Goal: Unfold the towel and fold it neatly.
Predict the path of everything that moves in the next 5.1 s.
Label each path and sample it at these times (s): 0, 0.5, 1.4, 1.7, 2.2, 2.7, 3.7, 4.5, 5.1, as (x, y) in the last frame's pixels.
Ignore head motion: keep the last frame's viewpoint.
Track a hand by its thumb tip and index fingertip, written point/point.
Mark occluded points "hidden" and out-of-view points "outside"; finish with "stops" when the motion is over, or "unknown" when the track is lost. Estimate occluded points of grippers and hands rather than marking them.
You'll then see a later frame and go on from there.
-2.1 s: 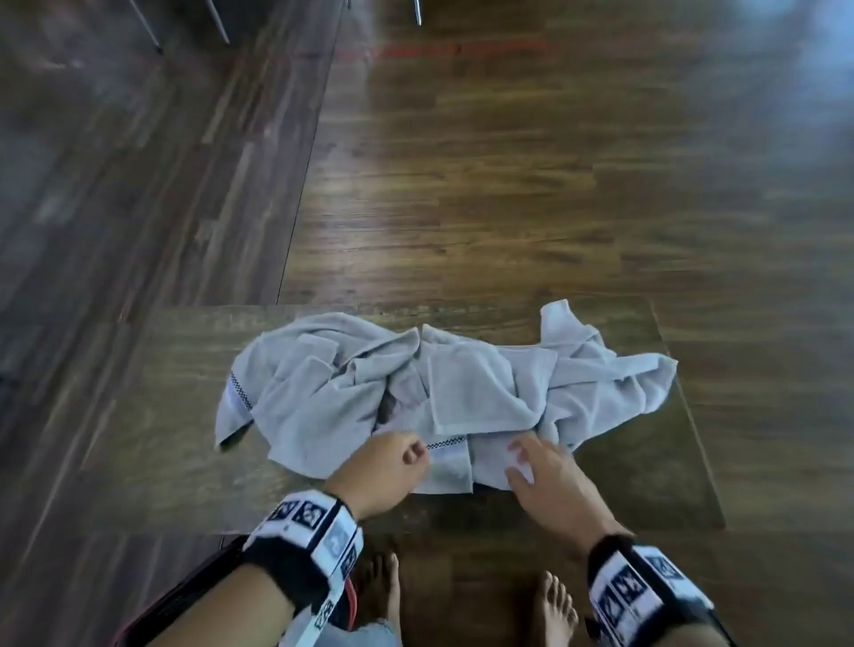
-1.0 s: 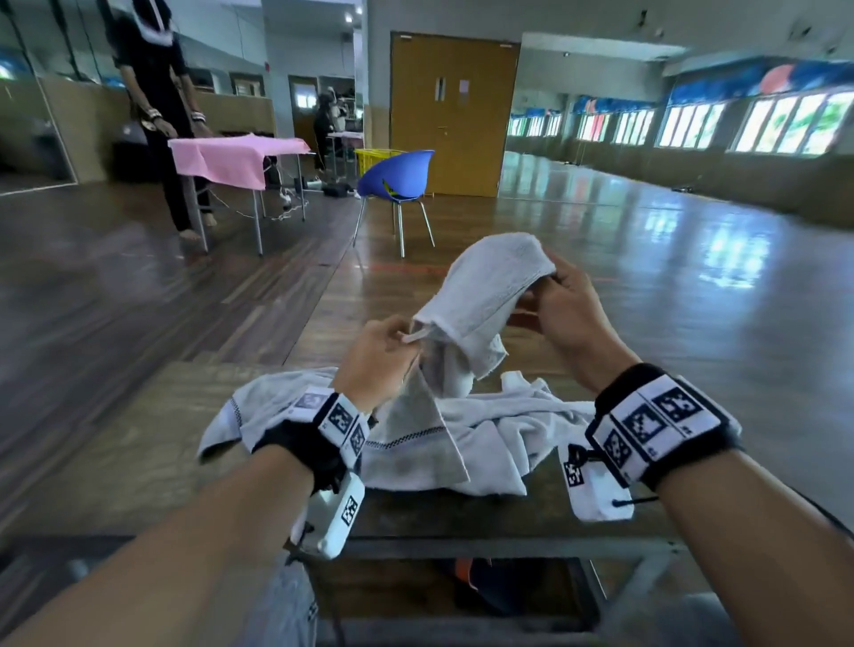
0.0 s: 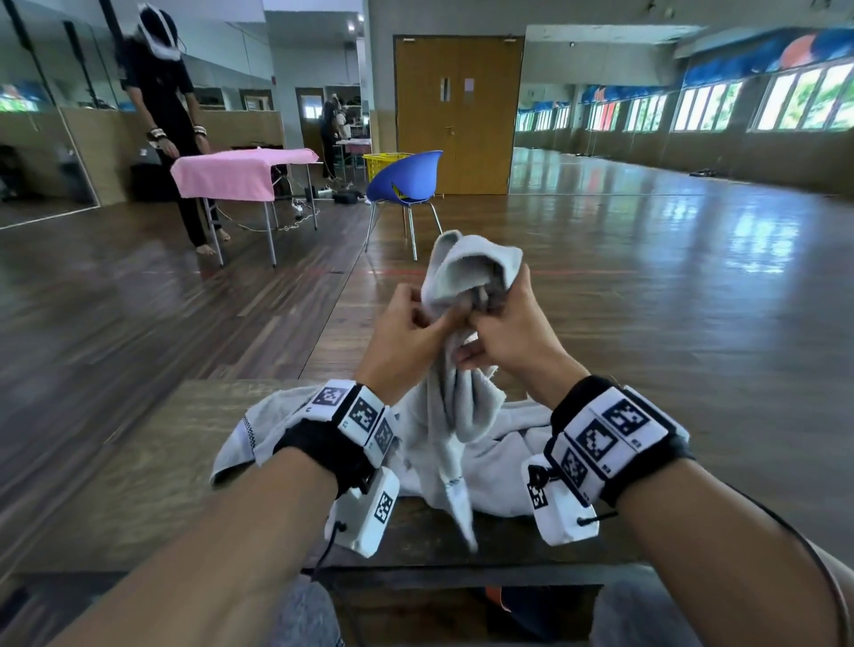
small light grey towel with checkered stripe: (451, 374) (447, 414) (472, 433) (479, 461) (488, 468) (485, 473) (507, 424) (508, 514) (486, 319)
left hand: (467, 304)/(441, 311) (439, 310)/(443, 325) (404, 365)/(406, 388) (459, 385)/(454, 384) (455, 365)/(459, 375) (481, 384)/(477, 402) (394, 337)/(380, 367) (498, 496)/(491, 497) (467, 301)/(460, 302)
right hand: (473, 318)/(483, 272) (475, 350)/(512, 300) (512, 364)/(506, 325) (453, 387)/(452, 371) (476, 381)/(471, 369) (500, 374)/(499, 358) (612, 359)/(604, 365) (518, 465)/(514, 468) (506, 289)/(501, 292)

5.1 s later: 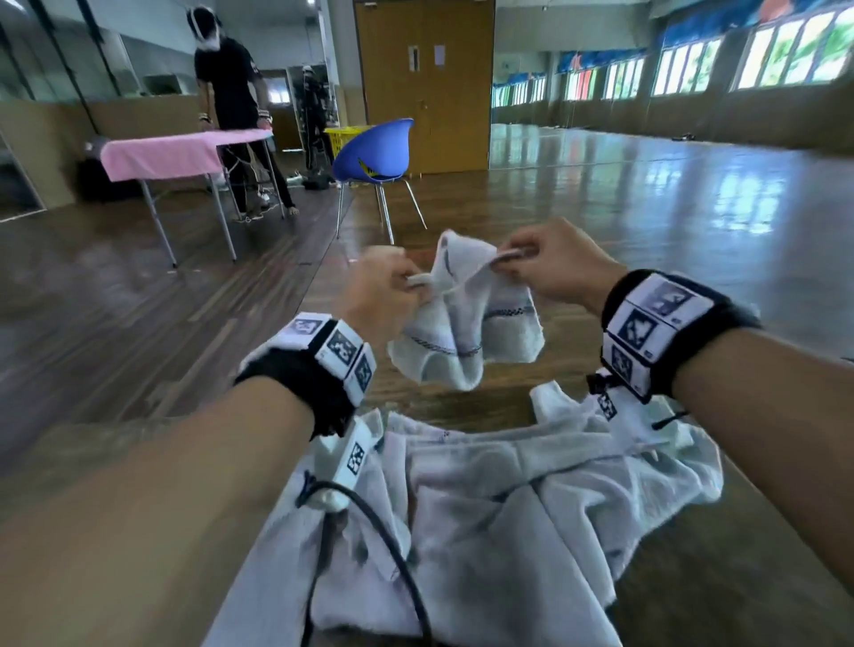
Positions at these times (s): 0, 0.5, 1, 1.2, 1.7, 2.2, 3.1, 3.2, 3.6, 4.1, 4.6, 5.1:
small light grey towel with checkered stripe: (467, 313) (447, 341) (455, 389) (460, 407) outside (499, 572) (481, 515) (481, 501) (530, 547) (550, 566) (544, 551) (548, 549)
left hand: (434, 287)/(425, 290) (353, 304)/(359, 310) (339, 376)/(327, 392) (307, 383)/(295, 410) outside (325, 466)/(316, 475) (368, 413)/(367, 427) (363, 400)/(364, 400) (556, 441)/(538, 415) (568, 498)/(549, 501) (573, 453)/(558, 455) (562, 449)/(550, 451)
right hand: (496, 263)/(488, 270) (552, 302)/(547, 299) (577, 385)/(569, 391) (613, 394)/(600, 403) outside (646, 441)/(652, 464) (522, 378)/(524, 384) (519, 358)/(520, 362) (545, 441)/(550, 439) (567, 451)/(558, 451) (571, 457)/(579, 447) (568, 457)/(564, 453)

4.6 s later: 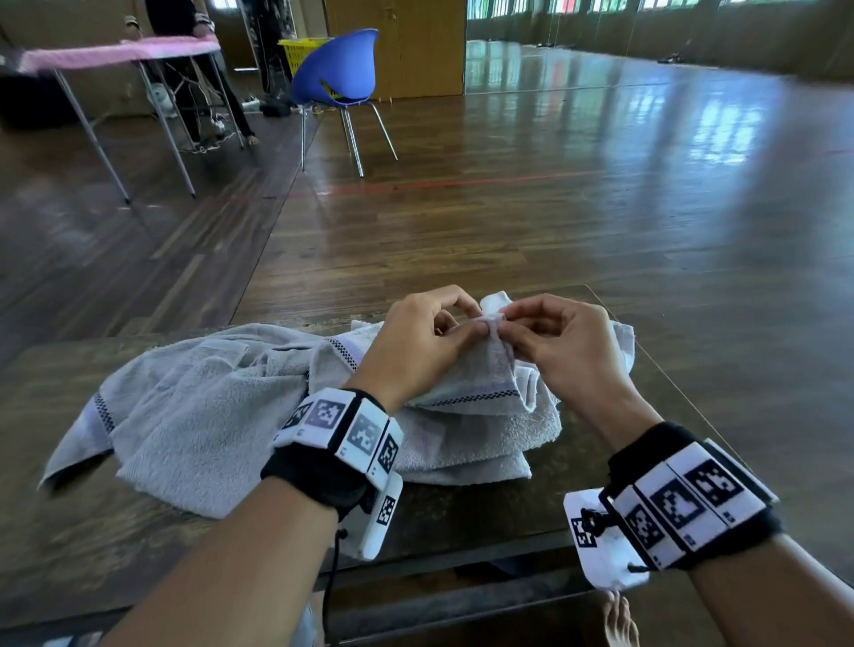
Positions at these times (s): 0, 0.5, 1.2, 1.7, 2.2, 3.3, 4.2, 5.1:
small light grey towel with checkered stripe: (470, 398) (474, 397) (467, 406) (453, 388) (454, 395) (435, 399) (432, 393) (463, 448)
left hand: (493, 320)/(482, 325) (486, 319)/(478, 323) (463, 361)/(460, 371) (407, 351)/(398, 358) (422, 392)/(391, 396) (320, 379)/(327, 376) (306, 347)/(309, 339) (313, 470)/(314, 468)
right hand: (496, 329)/(501, 319) (495, 332)/(489, 324) (467, 338)/(467, 348) (533, 295)/(531, 307) (544, 299)/(541, 304) (554, 317)/(553, 321) (551, 308)/(555, 309) (632, 434)/(639, 458)

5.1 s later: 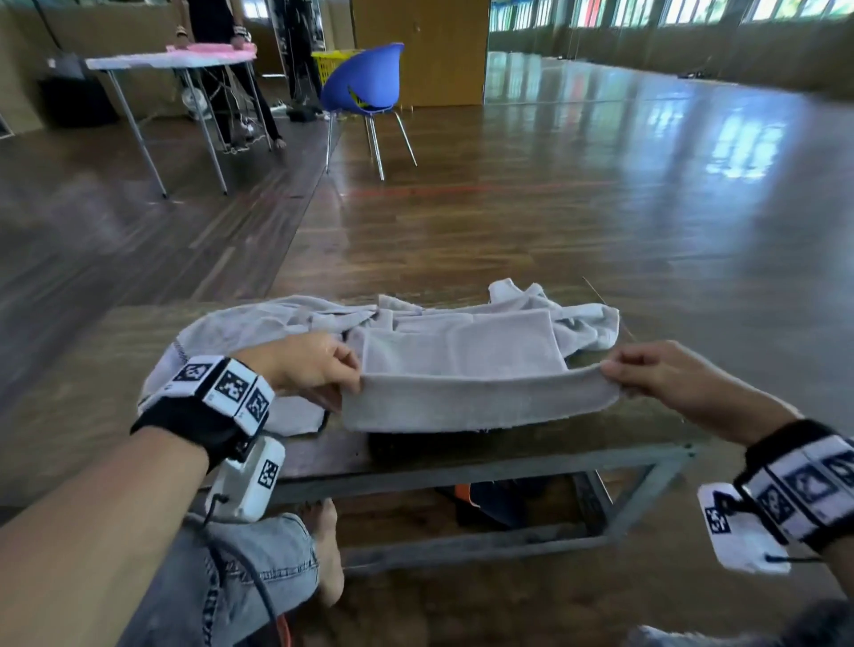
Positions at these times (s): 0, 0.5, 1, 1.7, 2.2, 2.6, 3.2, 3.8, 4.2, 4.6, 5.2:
small light grey towel with checkered stripe: (470, 376) (460, 363) (463, 366) (474, 281) (477, 366) stops
left hand: (356, 389)/(358, 385) (370, 330)/(364, 336) (374, 339)/(369, 341) (365, 266)/(373, 257) (388, 383)/(357, 388) (384, 380)/(358, 385) (399, 361)/(389, 359) (467, 371)/(461, 339) (465, 369)/(445, 340) (466, 384)/(427, 339) (460, 380)/(425, 340)
right hand: (599, 372)/(603, 389) (547, 312)/(552, 319) (535, 312)/(542, 314) (592, 251)/(593, 249) (581, 392)/(590, 406) (571, 390)/(586, 403) (563, 376)/(569, 361) (473, 372)/(471, 337) (478, 372)/(495, 336) (518, 378)/(562, 344) (469, 386)/(471, 349)

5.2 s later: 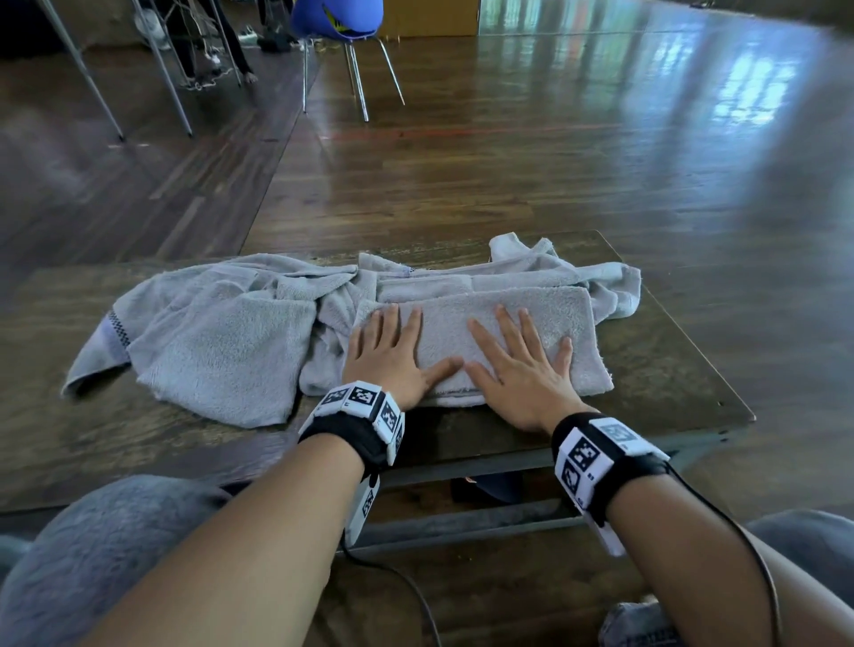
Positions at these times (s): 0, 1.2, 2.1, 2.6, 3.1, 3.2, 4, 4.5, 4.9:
small light grey towel with checkered stripe: (478, 344) (525, 310) (551, 334) (562, 361) (550, 361) (549, 362) (554, 360) (539, 359) (543, 361)
left hand: (458, 357)/(415, 307) (544, 306)/(534, 290) (579, 353)/(547, 312) (544, 349)/(520, 305) (595, 381)/(573, 347) (610, 418)/(581, 382) (575, 365)/(576, 332) (551, 360)/(555, 316) (541, 354)/(541, 310)
right hand: (469, 363)/(471, 318) (557, 270)/(506, 305) (576, 338)/(580, 354) (612, 377)/(621, 387) (593, 374)/(603, 369) (596, 378)/(600, 376) (597, 371)/(615, 358) (551, 353)/(567, 318) (558, 365)/(584, 331)

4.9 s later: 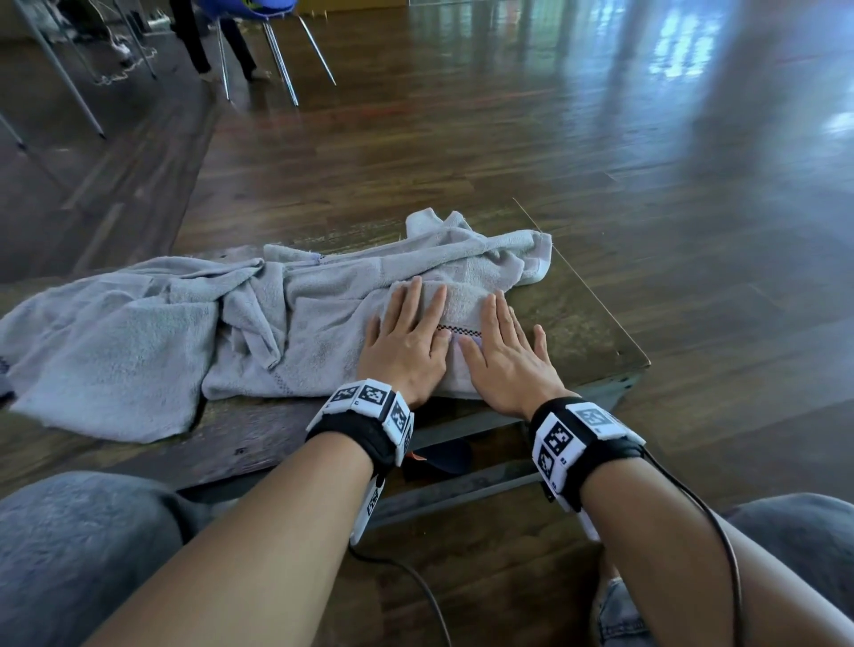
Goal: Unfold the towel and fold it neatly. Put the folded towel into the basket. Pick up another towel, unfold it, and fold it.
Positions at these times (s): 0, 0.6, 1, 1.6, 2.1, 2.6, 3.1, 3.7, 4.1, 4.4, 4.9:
small light grey towel with checkered stripe: (451, 334) (446, 334) (444, 337) (80, 152) outside outside outside outside outside outside hidden
left hand: (446, 326)/(444, 283) (407, 313)/(380, 289) (431, 324)/(410, 317) outside outside outside outside outside outside outside (239, 255)/(223, 284)
right hand: (464, 336)/(490, 299) (473, 338)/(501, 305) (470, 348)/(503, 312) (144, 82)/(263, 114) outside outside outside outside outside outside (324, 237)/(321, 269)

